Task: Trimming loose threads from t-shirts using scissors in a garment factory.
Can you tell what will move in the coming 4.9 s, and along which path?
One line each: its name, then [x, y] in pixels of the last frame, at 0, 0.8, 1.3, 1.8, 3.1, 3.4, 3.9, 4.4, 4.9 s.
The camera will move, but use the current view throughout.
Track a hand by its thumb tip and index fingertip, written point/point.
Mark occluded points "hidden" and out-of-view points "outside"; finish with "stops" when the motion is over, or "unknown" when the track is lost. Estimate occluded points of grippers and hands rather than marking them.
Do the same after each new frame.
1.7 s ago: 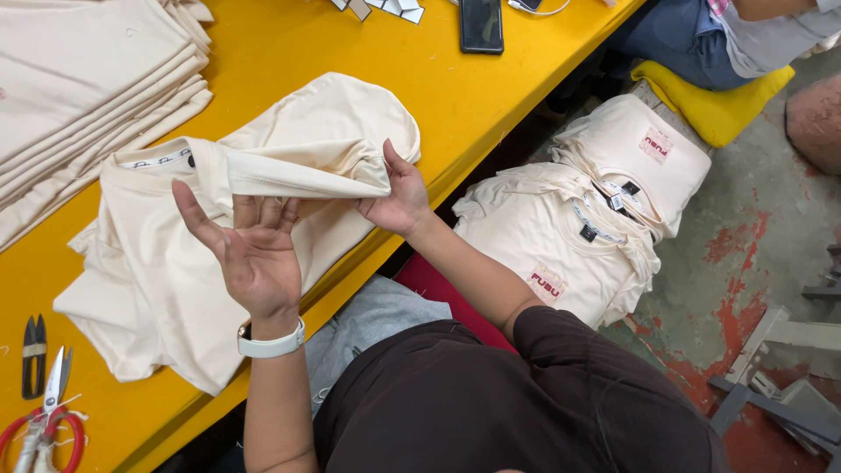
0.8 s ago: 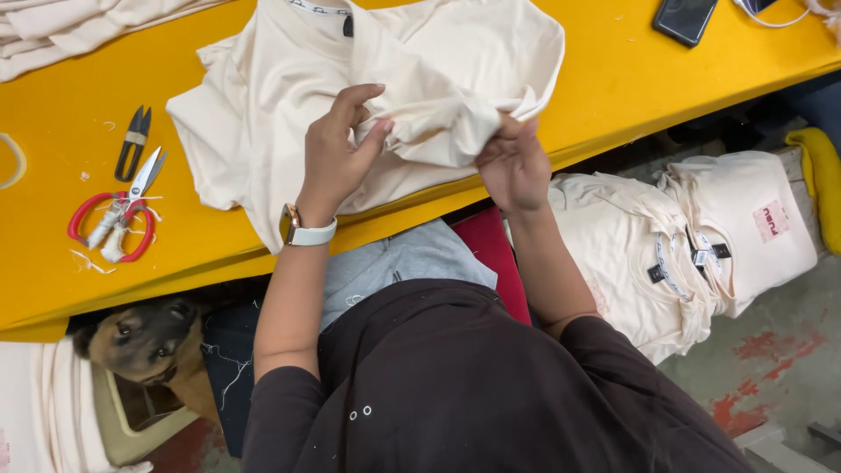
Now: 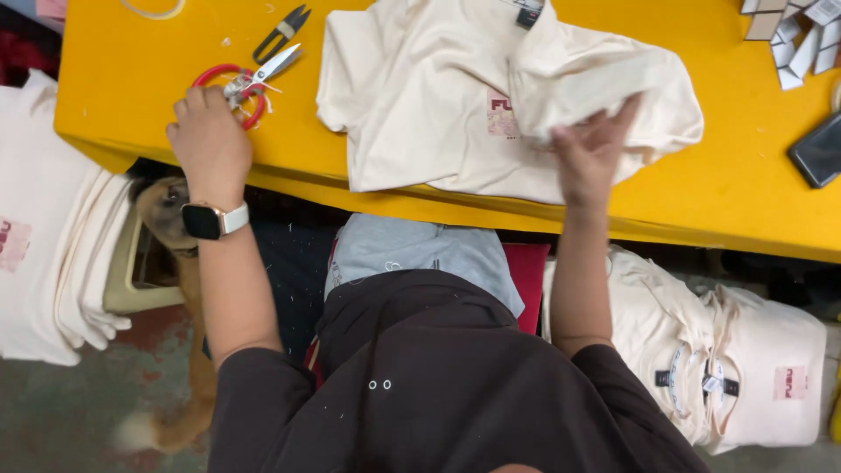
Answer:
red-handled scissors: [244, 87] [477, 165] [507, 165] [510, 168] [519, 172] [519, 170] [511, 177] [518, 173] [518, 178]
left hand: [235, 116]/[220, 98] [465, 202]/[469, 164] [483, 200]/[491, 169] [487, 204]/[496, 178] [500, 204]/[511, 182] [498, 208]/[506, 182] [495, 210]/[502, 184] [495, 204]/[497, 186] [493, 210]/[499, 192]
right hand: [553, 126]/[641, 85] [554, 136]/[580, 109] [554, 148]/[598, 113] [551, 152]/[596, 115] [556, 158]/[592, 128] [558, 156]/[597, 126] [574, 151]/[604, 126] [563, 154]/[602, 119] [575, 153]/[606, 125]

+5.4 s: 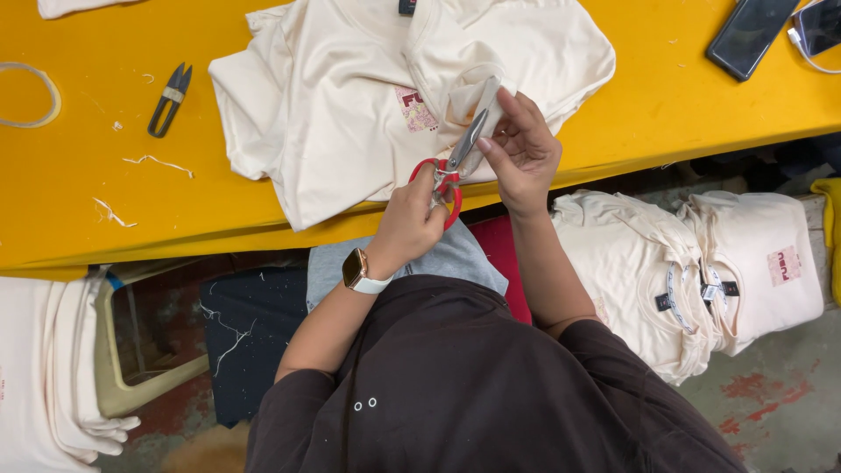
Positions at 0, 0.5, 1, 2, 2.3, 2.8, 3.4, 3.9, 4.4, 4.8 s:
cream FUBU t-shirt: [401, 92] [402, 92] [400, 93] [405, 91] [402, 92] [403, 91] [434, 84] [422, 84] [436, 80] [440, 82]
red-handled scissors: [447, 171] [453, 166] [454, 161] [426, 179] [432, 175] [438, 167] [137, 157] [136, 166] stops
left hand: [438, 205]/[442, 188] [445, 202]/[442, 181] [448, 196]/[450, 180] [420, 213]/[422, 186] [426, 209]/[427, 184] [437, 203]/[442, 182] [144, 158]/[128, 162] [172, 29]/[157, 30] [325, 35]/[332, 41] [356, 56]/[371, 64]
right hand: [479, 140]/[504, 94] [481, 137]/[506, 90] [477, 141]/[503, 90] [477, 129]/[504, 88] [476, 130]/[506, 86] [474, 132]/[502, 89] [688, 71]/[692, 48] [302, 154]/[308, 45] [429, 149]/[415, 129] [417, 142]/[413, 148]

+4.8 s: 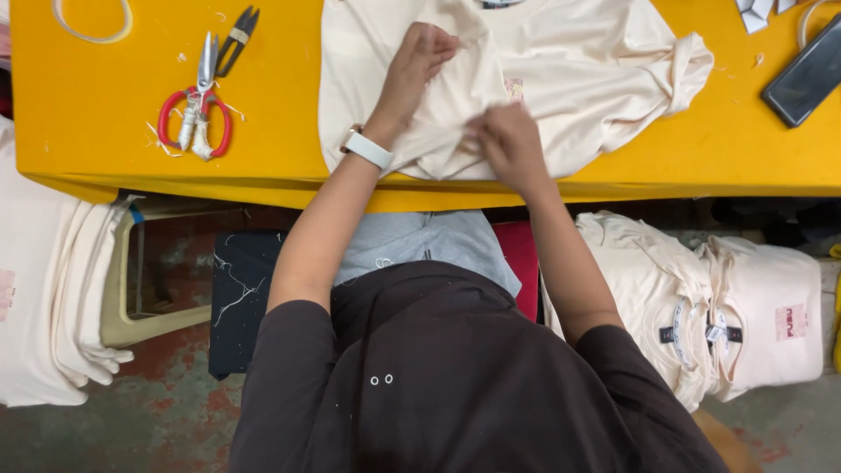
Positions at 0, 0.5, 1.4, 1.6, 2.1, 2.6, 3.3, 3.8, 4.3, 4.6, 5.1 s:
cream FUBU t-shirt: [499, 81] [495, 79] [505, 83] [504, 79] [504, 90] [496, 81] [490, 84] [465, 75] [498, 48] [489, 41] [490, 37]
left hand: [434, 37]/[443, 49] [449, 171]/[449, 133] [356, 113]/[367, 73] [367, 120]/[367, 75] [388, 146]/[412, 115] [391, 140]/[393, 103] [284, 41]/[281, 61] [34, 7]/outside outside [314, 110]/[309, 107] [422, 125]/[425, 130]
right hand: [473, 133]/[468, 138] [463, 137]/[459, 136] [564, 110]/[546, 90] [565, 110]/[533, 89] [576, 115]/[556, 151] [521, 147]/[516, 99] [663, 112]/[661, 143] unknown

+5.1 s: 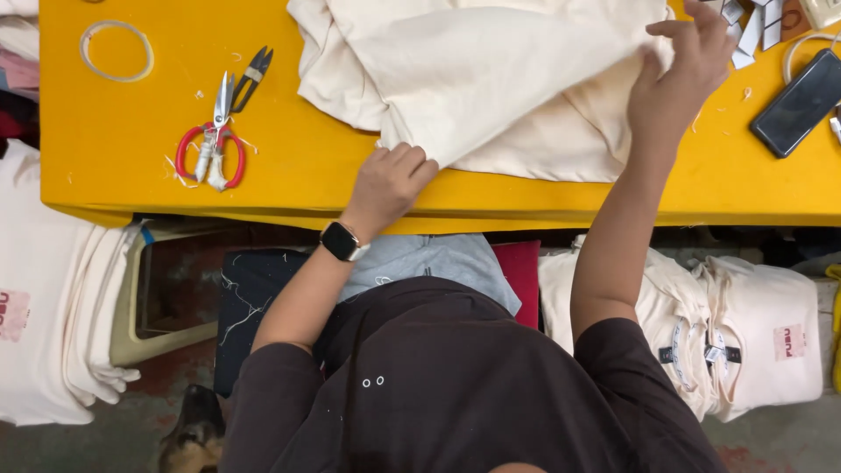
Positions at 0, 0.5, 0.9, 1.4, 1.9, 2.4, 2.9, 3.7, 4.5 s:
cream FUBU t-shirt: [486, 79] [490, 88] [465, 113] [487, 82] [518, 77] [498, 83] [495, 109] [483, 89] [492, 95]
left hand: [423, 158]/[426, 162] [277, 134]/[255, 127] [228, 114]/[230, 101] [172, 90]/[196, 68] [240, 106]/[226, 53] [286, 135]/[270, 72] [317, 161]/[281, 117] [237, 123]/[216, 77] [421, 150]/[417, 133]
right hand: [645, 38]/[649, 31] [620, 119]/[657, 108] [686, 204]/[669, 213] [720, 165]/[715, 140] [811, 160]/[796, 97] [783, 124]/[770, 98] [796, 144]/[766, 168] [733, 132]/[695, 168] [555, 159]/[557, 136]

